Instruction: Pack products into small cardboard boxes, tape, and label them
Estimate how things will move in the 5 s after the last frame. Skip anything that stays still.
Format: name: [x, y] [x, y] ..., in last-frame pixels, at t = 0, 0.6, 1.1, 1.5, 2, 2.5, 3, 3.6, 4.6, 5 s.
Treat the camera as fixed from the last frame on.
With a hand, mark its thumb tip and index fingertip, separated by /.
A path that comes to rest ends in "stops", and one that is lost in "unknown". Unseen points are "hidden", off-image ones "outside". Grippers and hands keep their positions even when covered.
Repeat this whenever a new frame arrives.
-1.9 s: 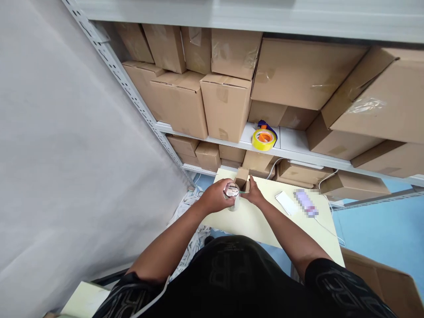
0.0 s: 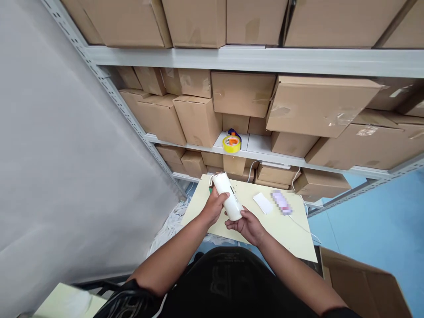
white cylindrical bottle: [227, 196] [218, 187] [211, 190] [205, 191] [227, 193] [215, 174] [218, 181] hidden hidden hidden
left hand: [229, 193]/[227, 186] [217, 189]/[216, 179] [212, 193]/[212, 182] [211, 200]/[210, 187] [206, 187]/[205, 187] [208, 183]/[209, 184] [210, 187]/[210, 188] [212, 186]/[213, 184] [212, 189]/[215, 187] [214, 192]/[216, 186]
right hand: [240, 209]/[232, 206] [216, 205]/[227, 199] [205, 207]/[219, 198] [204, 187]/[215, 173] [229, 180]/[242, 177] [215, 170]/[225, 162] [214, 185]/[219, 175] [218, 194]/[217, 187] [219, 189]/[221, 185] [219, 193]/[223, 186]

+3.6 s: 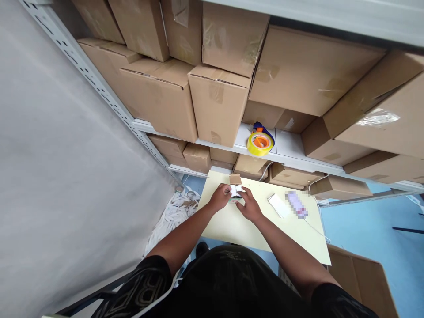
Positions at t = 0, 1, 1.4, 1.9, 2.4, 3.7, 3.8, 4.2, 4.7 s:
small green and white product box: [235, 192] [235, 192] [236, 193] [233, 193] [222, 180] stops
blue and orange tape dispenser with yellow roll: [260, 140] [260, 140] [260, 140] [260, 140] [260, 140] [260, 140] [260, 140] [259, 140] [269, 209]
left hand: [230, 193]/[231, 189] [231, 197]/[234, 194] [233, 200]/[235, 193] [229, 201]/[229, 187] [220, 188]/[216, 176] [224, 231]/[226, 229] [226, 235]/[227, 232] [208, 243]/[210, 240] [204, 234]/[207, 231]
right hand: [238, 203]/[236, 194] [239, 197]/[240, 191] [238, 200]/[240, 191] [235, 205]/[235, 191] [224, 192]/[228, 177] [280, 178]/[278, 176] [277, 154]/[279, 149] [261, 143]/[267, 142] [275, 215]/[276, 215]

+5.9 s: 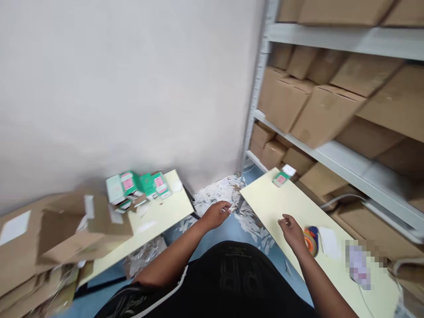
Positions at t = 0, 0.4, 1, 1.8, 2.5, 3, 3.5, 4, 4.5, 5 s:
brown cardboard shipping box with white labels: [23, 238] [23, 238] [23, 238] outside [6, 240] [178, 212] [249, 213] [269, 195] [277, 197] [279, 195]
left hand: [229, 211]/[231, 207] [157, 233]/[162, 225] [47, 261]/[48, 249] outside unknown
right hand: [280, 219]/[281, 216] [211, 207]/[216, 204] [142, 214]/[150, 212] [77, 238]/[91, 233] [50, 210]/[72, 184] [233, 230]/[239, 221] [304, 248]/[310, 243] [295, 221]/[304, 220] [308, 210]/[301, 207] [306, 216]/[309, 211]

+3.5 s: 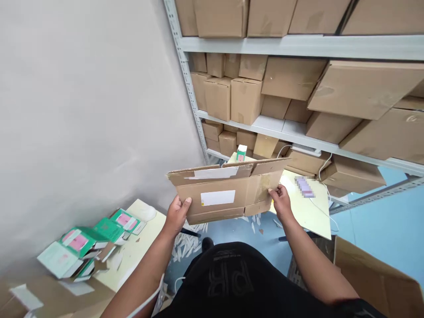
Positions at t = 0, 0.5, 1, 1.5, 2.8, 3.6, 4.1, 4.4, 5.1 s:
brown cardboard shipping box with white labels: [227, 189] [236, 169] [242, 167] [244, 164] [242, 158] [244, 158] [244, 160] [246, 166] [243, 172]
left hand: [190, 198]/[191, 192] [209, 167]/[211, 163] [219, 161]/[223, 163] [228, 159]/[226, 153] [226, 166]/[229, 166] [231, 158]/[234, 153] [230, 158]/[232, 154] [232, 163]/[235, 158] [228, 171]/[231, 165]
right hand: [269, 189]/[272, 185] [260, 178]/[265, 175] [265, 168]/[261, 169] [265, 172]/[267, 169] [261, 169]/[262, 165] [271, 177]/[273, 176] [266, 168]/[259, 173] [269, 179]/[264, 181] [264, 183]/[259, 186]

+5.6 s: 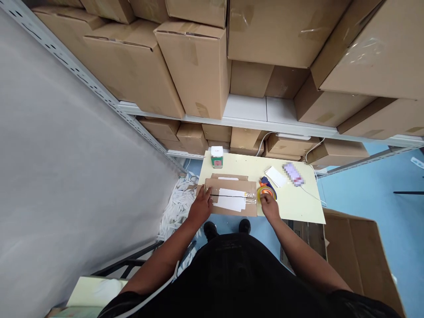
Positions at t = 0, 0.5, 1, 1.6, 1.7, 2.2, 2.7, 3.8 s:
blue and orange tape dispenser with yellow roll: [266, 190] [264, 195] [269, 197] [139, 259] [135, 257] [136, 256] [153, 255] [177, 242]
brown cardboard shipping box with white labels: [231, 196] [230, 198] [228, 199] [218, 213] [218, 213] [218, 213] [218, 213] [226, 204]
left hand: [211, 198]/[211, 187] [214, 200]/[219, 193] [215, 198]/[219, 193] [205, 187]/[210, 190] [206, 188]/[210, 191] [209, 186]/[210, 190] [192, 188]/[195, 196] [213, 202]/[210, 186]
right hand: [261, 195]/[260, 196] [266, 193]/[271, 191] [280, 188]/[283, 182] [232, 197]/[223, 183] [231, 197]/[223, 183] [232, 197]/[223, 183] [242, 200]/[233, 187] [241, 201]/[234, 187]

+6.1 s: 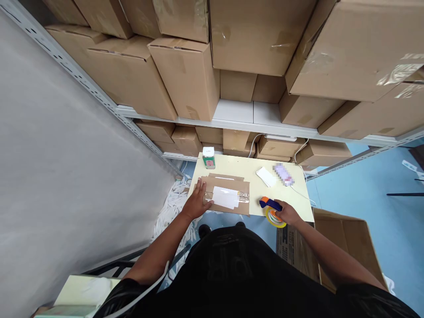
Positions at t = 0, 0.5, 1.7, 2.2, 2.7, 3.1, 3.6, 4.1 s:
blue and orange tape dispenser with yellow roll: [273, 211] [267, 201] [271, 201] stops
brown cardboard shipping box with white labels: [226, 195] hidden [232, 199] [235, 193] [231, 202] [229, 204] [234, 215] outside
right hand: [276, 211]/[273, 200] [270, 201]/[272, 196] [260, 198]/[253, 202] [271, 198]/[259, 197] [249, 215]/[253, 200] [254, 209]/[254, 217] [259, 207]/[262, 217] [220, 248]/[223, 237]

